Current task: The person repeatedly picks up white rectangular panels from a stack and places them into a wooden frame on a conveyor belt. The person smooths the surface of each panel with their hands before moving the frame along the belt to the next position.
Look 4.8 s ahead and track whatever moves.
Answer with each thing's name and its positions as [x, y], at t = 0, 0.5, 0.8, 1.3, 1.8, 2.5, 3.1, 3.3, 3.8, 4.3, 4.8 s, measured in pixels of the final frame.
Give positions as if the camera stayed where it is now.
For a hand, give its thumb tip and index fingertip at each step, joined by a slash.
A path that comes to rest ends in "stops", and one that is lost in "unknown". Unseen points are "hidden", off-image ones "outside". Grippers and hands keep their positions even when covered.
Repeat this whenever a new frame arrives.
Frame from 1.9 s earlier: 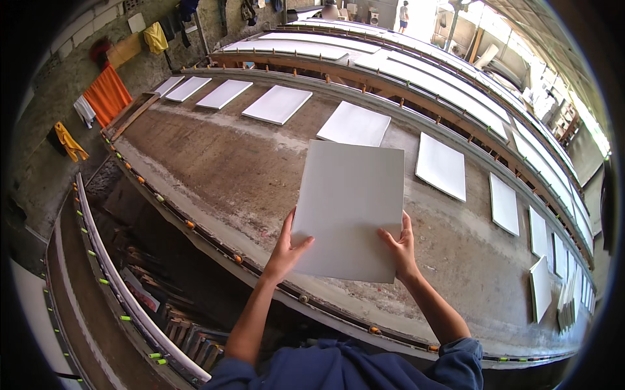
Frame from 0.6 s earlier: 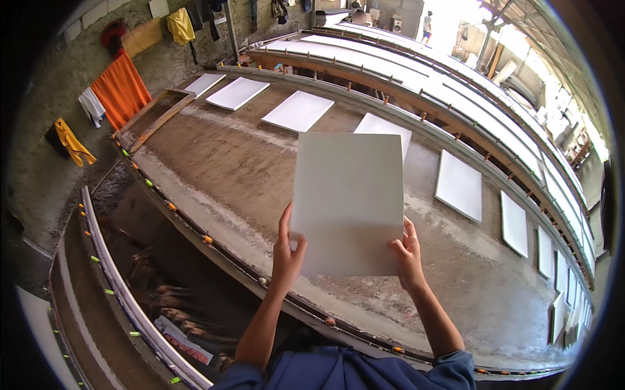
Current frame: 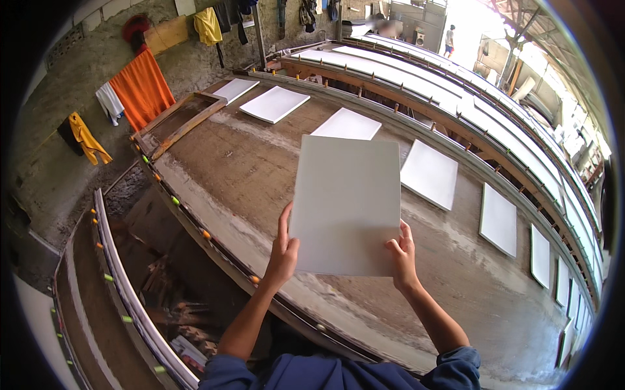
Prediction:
white rectangular panel: [347, 206] [289, 173] [281, 167] [243, 146] [202, 126] [195, 122] [185, 116] [186, 120] [185, 126] [179, 129] [180, 130]
left hand: [294, 239]/[291, 201] [245, 197]/[247, 169] [247, 180]/[242, 160] [213, 161]/[212, 141] [178, 135]/[182, 128] [163, 118]/[172, 121] [158, 112]/[166, 114] [159, 113]/[165, 113] [171, 119]/[176, 116] [175, 124]/[179, 117] [175, 127]/[179, 120]
right hand: [387, 239]/[392, 217] [319, 207]/[332, 191] [311, 199]/[323, 186] [264, 173]/[278, 161] [211, 131]/[229, 128] [201, 123]/[211, 123] [189, 120]/[196, 120] [191, 123]/[199, 123] [186, 129]/[197, 124] [186, 134]/[197, 130] [187, 134]/[198, 130]

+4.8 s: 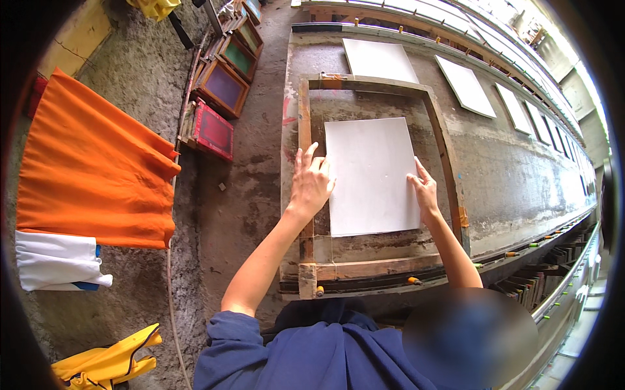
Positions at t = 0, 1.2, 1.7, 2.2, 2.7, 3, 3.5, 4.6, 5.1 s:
wooden frame: [379, 180] [379, 180] [379, 180] [379, 180] [379, 180] [379, 180] [384, 177] [465, 175] [478, 183]
left hand: [333, 178]/[326, 158] [354, 204]/[330, 164] [369, 174]/[350, 142] [360, 137]/[335, 112] [379, 211]/[354, 168] [380, 218]/[369, 177] [311, 183]/[299, 145] [418, 177]/[419, 146] [436, 180]/[441, 159]
right hand: [408, 177]/[415, 158] [398, 183]/[408, 163] [379, 187]/[374, 159] [377, 141]/[375, 122] [387, 201]/[396, 172] [382, 205]/[391, 174] [445, 190]/[458, 162] [498, 186]/[507, 165] [509, 190]/[517, 170]

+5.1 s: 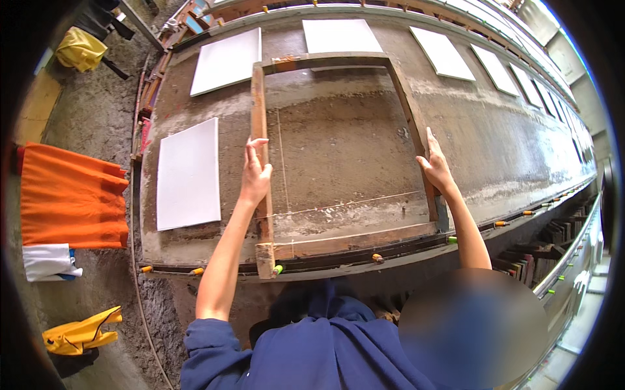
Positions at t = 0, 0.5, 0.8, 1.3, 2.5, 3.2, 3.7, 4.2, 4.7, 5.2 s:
wooden frame: [346, 156] [343, 157] [533, 132] stops
left hand: [267, 164]/[264, 140] [276, 164]/[273, 147] [376, 207]/[371, 177] [503, 229]/[511, 214] [559, 200]/[562, 190] [570, 192]/[572, 187] [578, 185]/[579, 180] [581, 174]/[581, 170] [577, 152]/[576, 147] [569, 142]/[564, 133]
right hand: [420, 158]/[431, 129] [419, 161]/[425, 132] [471, 200]/[475, 176] [531, 249]/[535, 242] [563, 199]/[565, 192] [575, 202]/[576, 198] [581, 194]/[581, 190] [586, 180]/[587, 176] [580, 164]/[579, 161] [580, 160]/[577, 158]

